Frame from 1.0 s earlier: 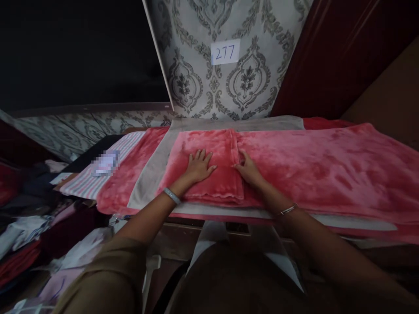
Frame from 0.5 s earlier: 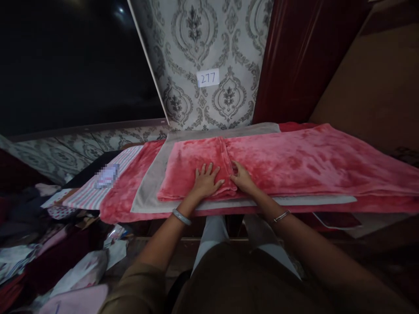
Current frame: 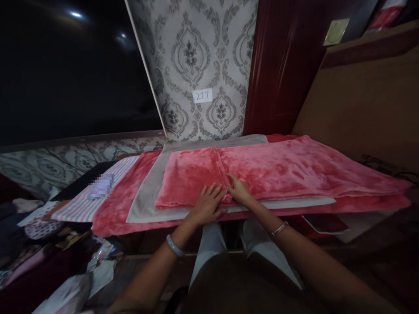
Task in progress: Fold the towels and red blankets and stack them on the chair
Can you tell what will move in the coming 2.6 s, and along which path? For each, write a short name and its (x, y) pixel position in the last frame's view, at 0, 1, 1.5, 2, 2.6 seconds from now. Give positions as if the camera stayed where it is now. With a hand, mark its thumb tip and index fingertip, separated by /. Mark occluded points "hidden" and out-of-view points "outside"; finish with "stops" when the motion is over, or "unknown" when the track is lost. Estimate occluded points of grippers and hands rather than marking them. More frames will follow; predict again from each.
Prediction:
pinkish-red fleece blanket: (262, 174) (255, 177) (239, 173) (238, 168) (243, 163)
left hand: (225, 211)/(227, 191) (218, 154)/(215, 151) (218, 153)/(215, 149) (228, 154)/(227, 149) (267, 176)/(270, 166)
right hand: (227, 186)/(224, 174) (220, 203)/(211, 188) (213, 201)/(211, 188) (292, 182)/(285, 175) (381, 181)/(393, 185)

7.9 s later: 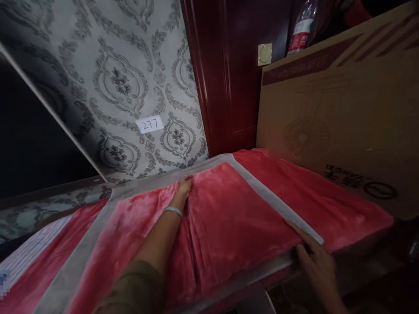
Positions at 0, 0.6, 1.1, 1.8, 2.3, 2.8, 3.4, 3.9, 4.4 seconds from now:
left hand: (194, 182)/(192, 176) (214, 193)/(208, 180) (228, 247)/(226, 218) (124, 226)/(125, 221) (127, 214)/(120, 218) unknown
right hand: (297, 240)/(286, 226) (300, 244)/(287, 230) (292, 234)/(278, 215) (201, 252)/(193, 231) (184, 255)/(187, 228) (181, 255)/(187, 227) (176, 271)/(180, 231) (178, 272)/(175, 243) (127, 217)/(126, 206)

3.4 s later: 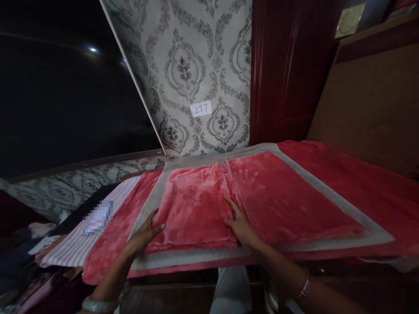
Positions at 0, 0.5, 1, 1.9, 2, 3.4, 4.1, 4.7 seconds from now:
left hand: (163, 219)/(156, 207) (190, 177)/(187, 172) (190, 182)/(190, 174) (192, 177)/(186, 172) (192, 177)/(186, 173) (235, 203)/(241, 206) (259, 209)/(258, 190) (258, 204)/(256, 188)
right hand: (225, 222)/(224, 197) (226, 223)/(221, 205) (188, 177)/(185, 169) (210, 238)/(209, 212) (220, 264)/(212, 233) (262, 229)/(256, 234) (277, 215)/(273, 197) (311, 201)/(318, 190)

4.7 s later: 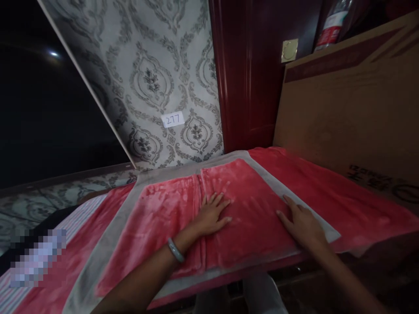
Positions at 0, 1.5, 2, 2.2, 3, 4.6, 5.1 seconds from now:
pinkish-red fleece blanket: (204, 215) (209, 222) (206, 221) (207, 224) (212, 212) (207, 217) (208, 218)
left hand: (230, 217)/(229, 199) (193, 176)/(192, 180) (194, 176)/(192, 179) unknown
right hand: (278, 207)/(283, 196) (221, 177)/(222, 167) (201, 183)/(202, 175) (201, 182)/(202, 175) (206, 229)/(206, 213) (297, 215)/(301, 205) unknown

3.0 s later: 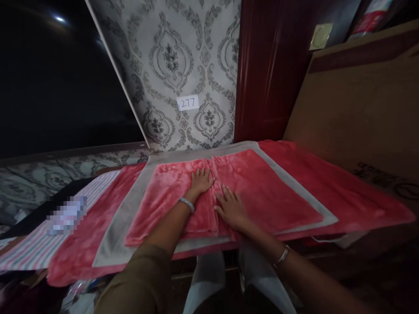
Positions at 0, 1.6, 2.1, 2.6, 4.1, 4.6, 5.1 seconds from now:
pinkish-red fleece blanket: (219, 194) (215, 197) (217, 197) (219, 197) (168, 205) (170, 204) (220, 202)
left hand: (214, 179)/(209, 170) (247, 236)/(242, 211) (208, 184)/(210, 177) (227, 204)/(224, 188) (123, 222)/(125, 217) unknown
right hand: (214, 206)/(214, 193) (300, 201)/(303, 194) unknown

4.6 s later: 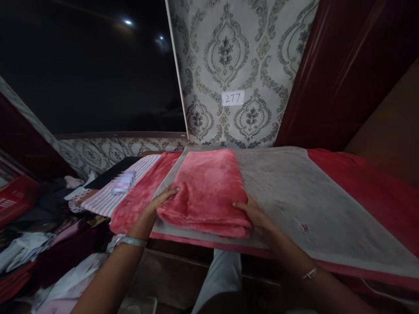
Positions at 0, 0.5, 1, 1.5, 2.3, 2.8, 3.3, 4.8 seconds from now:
pinkish-red fleece blanket: (206, 192) (260, 203) (263, 204) (258, 202) (254, 194) (307, 174) (264, 134) (254, 191)
right hand: (233, 202)/(233, 187) (298, 235)/(290, 210) (298, 253)/(290, 229) (272, 273)/(263, 252) (297, 236)/(289, 215) (416, 153)/(407, 156) (353, 114)/(352, 113) (268, 168)/(266, 153)

